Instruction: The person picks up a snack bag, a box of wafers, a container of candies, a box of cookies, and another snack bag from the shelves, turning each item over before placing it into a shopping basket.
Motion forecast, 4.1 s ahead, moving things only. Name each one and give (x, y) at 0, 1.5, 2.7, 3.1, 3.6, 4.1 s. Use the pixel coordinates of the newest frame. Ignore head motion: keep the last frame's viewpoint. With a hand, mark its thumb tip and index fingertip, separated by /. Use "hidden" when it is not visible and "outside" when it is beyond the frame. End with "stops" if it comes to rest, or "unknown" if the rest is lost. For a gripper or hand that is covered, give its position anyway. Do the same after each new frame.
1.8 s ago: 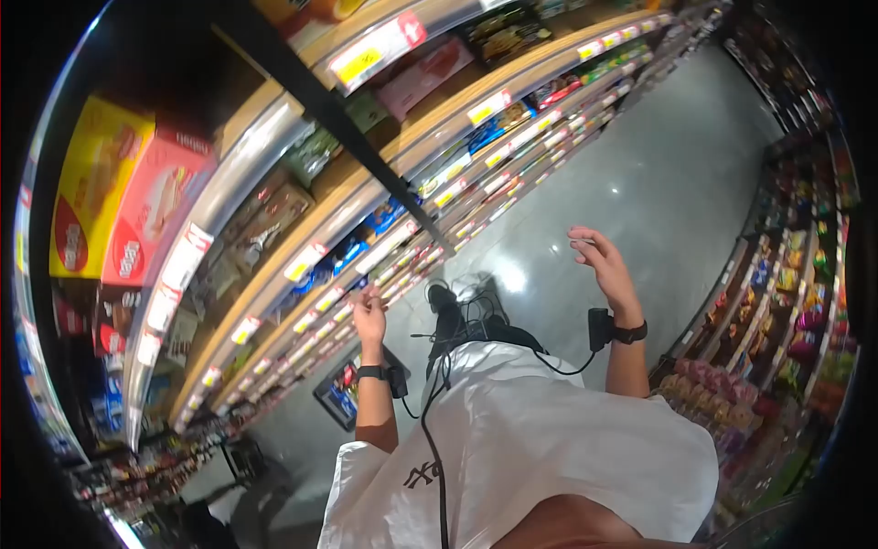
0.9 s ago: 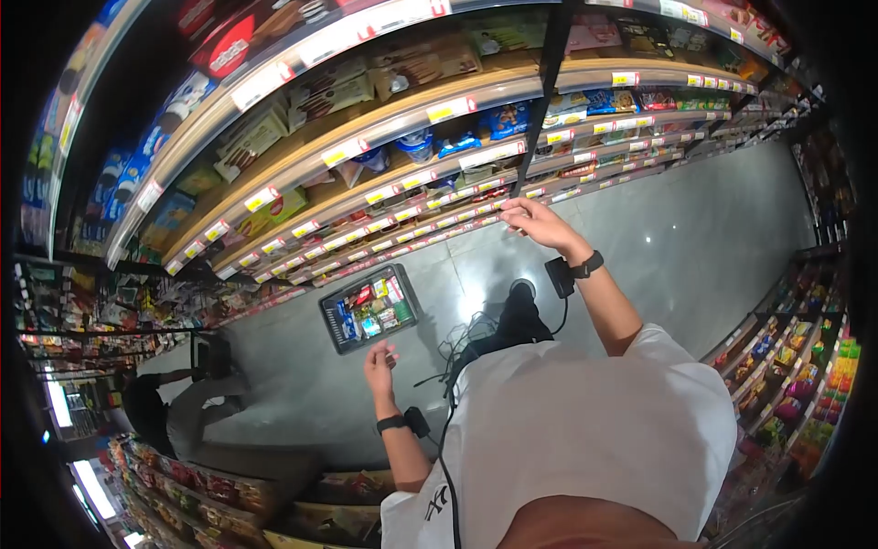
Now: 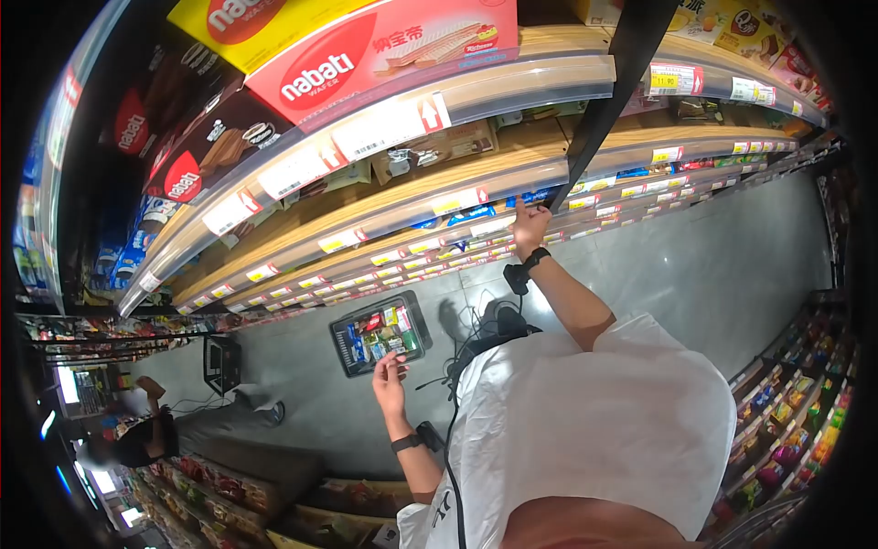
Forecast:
blue snack bag: (535, 196) (478, 212) (456, 281) (452, 283) (463, 276) (498, 210)
left hand: (391, 360)/(395, 354) (394, 337)/(398, 330) (436, 277)/(452, 275) (429, 288)/(438, 268) (435, 292)/(444, 274) (429, 303)/(438, 291)
right hand: (517, 198)/(535, 207) (516, 174)/(499, 191) (482, 303)/(490, 287) (482, 284)/(474, 247) (487, 261)/(490, 259) (517, 194)/(520, 191)

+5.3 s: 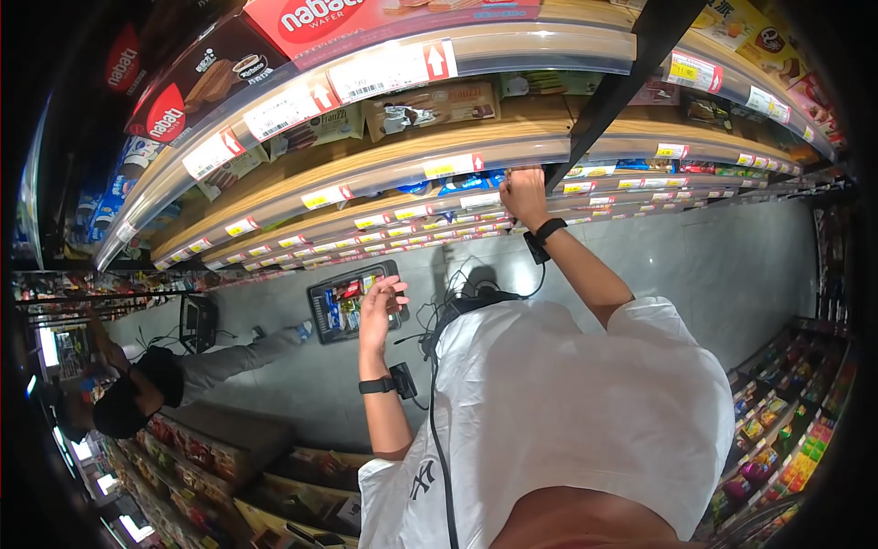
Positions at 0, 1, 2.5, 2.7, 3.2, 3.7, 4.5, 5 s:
blue snack bag: (475, 181) (515, 158) stops
brown and red Nabati wafer box: (348, 290) (348, 290) (348, 290) (348, 290) (348, 290) (321, 301) (229, 409) (339, 506)
left hand: (385, 289)/(397, 278) (356, 342)/(365, 331) (252, 433)/(251, 422) (263, 409)/(264, 399) (307, 392)/(313, 384) (281, 399)/(285, 390) (209, 411)/(226, 396) (299, 507)/(295, 477)
right hand: (504, 188)/(511, 170) (472, 224)/(466, 223) (266, 313)/(265, 317) (287, 309)/(289, 312) (358, 297)/(374, 295) (322, 304)/(329, 299) (228, 441)/(225, 425) (355, 524)/(359, 527)

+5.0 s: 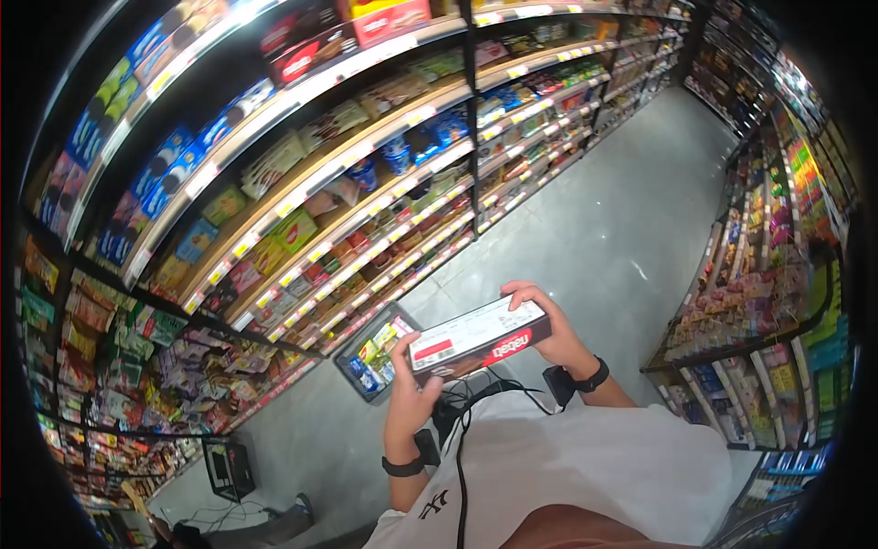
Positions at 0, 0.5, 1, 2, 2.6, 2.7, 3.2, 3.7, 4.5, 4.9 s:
brown and red Nabati wafer box: (477, 339) (554, 310) (498, 268) (506, 236) (469, 336) (466, 357) (459, 393) (461, 397) (448, 404) (443, 411)
left hand: (434, 377)/(411, 335) (526, 361)/(507, 297) (475, 323)/(433, 247) (514, 279)/(457, 240) (483, 390)/(411, 358) (477, 409)/(407, 380) (471, 448)/(400, 425) (474, 456)/(403, 426) (460, 466)/(382, 432) (461, 481)/(374, 440)
right hand: (508, 338)/(511, 308) (585, 306)/(600, 264) (531, 270)/(545, 216) (531, 221)/(516, 180) (500, 321)/(480, 256) (493, 341)/(473, 277) (487, 372)/(462, 314) (491, 380)/(469, 320) (481, 391)/(457, 329) (480, 385)/(452, 337)

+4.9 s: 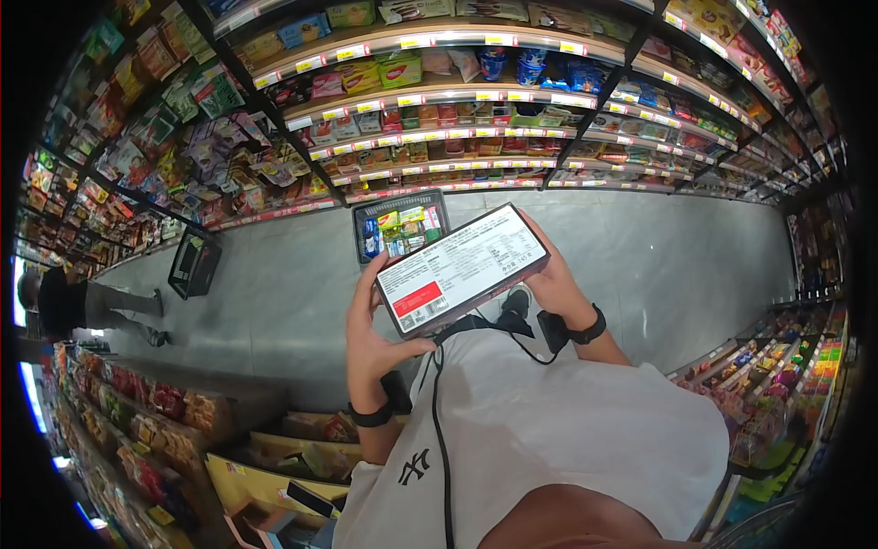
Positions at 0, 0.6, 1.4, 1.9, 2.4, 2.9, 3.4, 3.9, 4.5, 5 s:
brown and red Nabati wafer box: (461, 272) (452, 277) (449, 274) (446, 270) (448, 266) (438, 274) (443, 264) stops
left hand: (440, 347)/(381, 253) (430, 334)/(387, 270) (421, 317)/(369, 266) (419, 323)/(359, 259) (418, 314)/(358, 249) (415, 314)/(368, 250) stops
right hand: (509, 271)/(514, 209) (497, 287)/(501, 202) (493, 283)/(505, 199) (490, 287)/(501, 198) (500, 298)/(509, 197) (497, 318)/(492, 211) (491, 279)/(500, 202) (491, 275)/(498, 202) (491, 273)/(498, 206) (489, 286)/(495, 206)

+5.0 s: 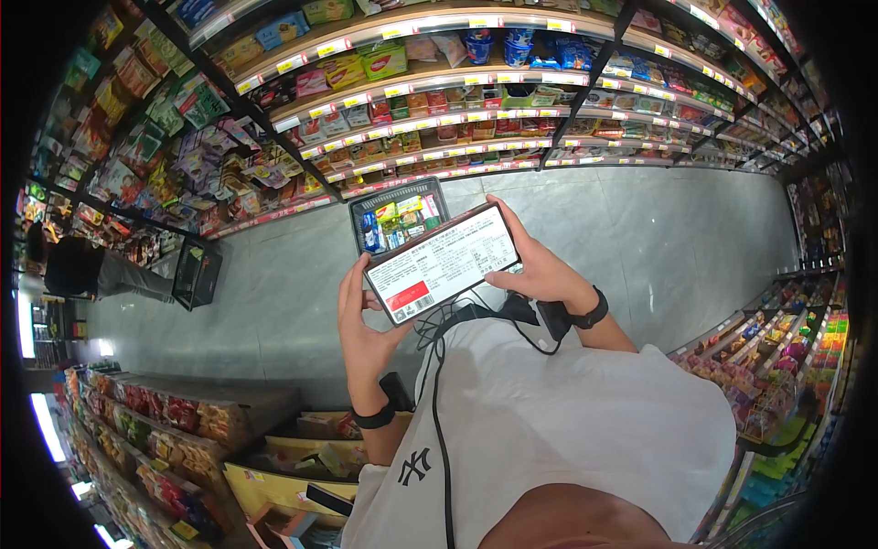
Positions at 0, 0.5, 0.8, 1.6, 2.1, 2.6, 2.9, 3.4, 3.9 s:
brown and red Nabati wafer box: (442, 264) (444, 264) (445, 265) (435, 271) (426, 251) (420, 243) (439, 244) (435, 255) (434, 253)
left hand: (414, 316)/(364, 255) (415, 317)/(367, 256) (415, 315)/(369, 254) (427, 318)/(372, 257) (371, 285)/(364, 276) (369, 279)/(380, 272) (408, 304)/(372, 262) (409, 307)/(354, 252) (408, 307)/(353, 253)
right hand: (491, 279)/(492, 196) (494, 287)/(494, 198) (492, 288)/(494, 198) (482, 290)/(464, 232) (496, 242)/(486, 218) (500, 232)/(490, 207) (503, 252)/(495, 186) (496, 275)/(487, 187) (494, 271)/(486, 184)

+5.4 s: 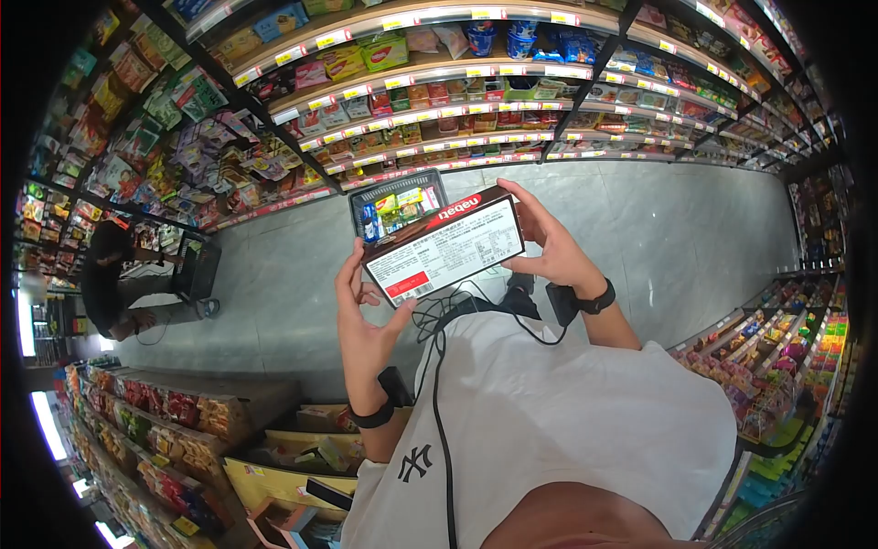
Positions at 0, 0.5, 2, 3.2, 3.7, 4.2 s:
brown and red Nabati wafer box: (443, 247) (444, 251) (445, 251) (467, 223) (581, 131) (624, 129)
left hand: (411, 303)/(361, 250) (411, 307)/(362, 254) (388, 288)/(366, 253) (396, 255)/(387, 221) (545, 150)/(503, 95) (645, 141)/(609, 69)
right hand: (503, 265)/(501, 182) (502, 267)/(499, 187) (507, 268)/(501, 188) (527, 245)/(518, 168) (618, 166)/(617, 108) (644, 150)/(621, 103)

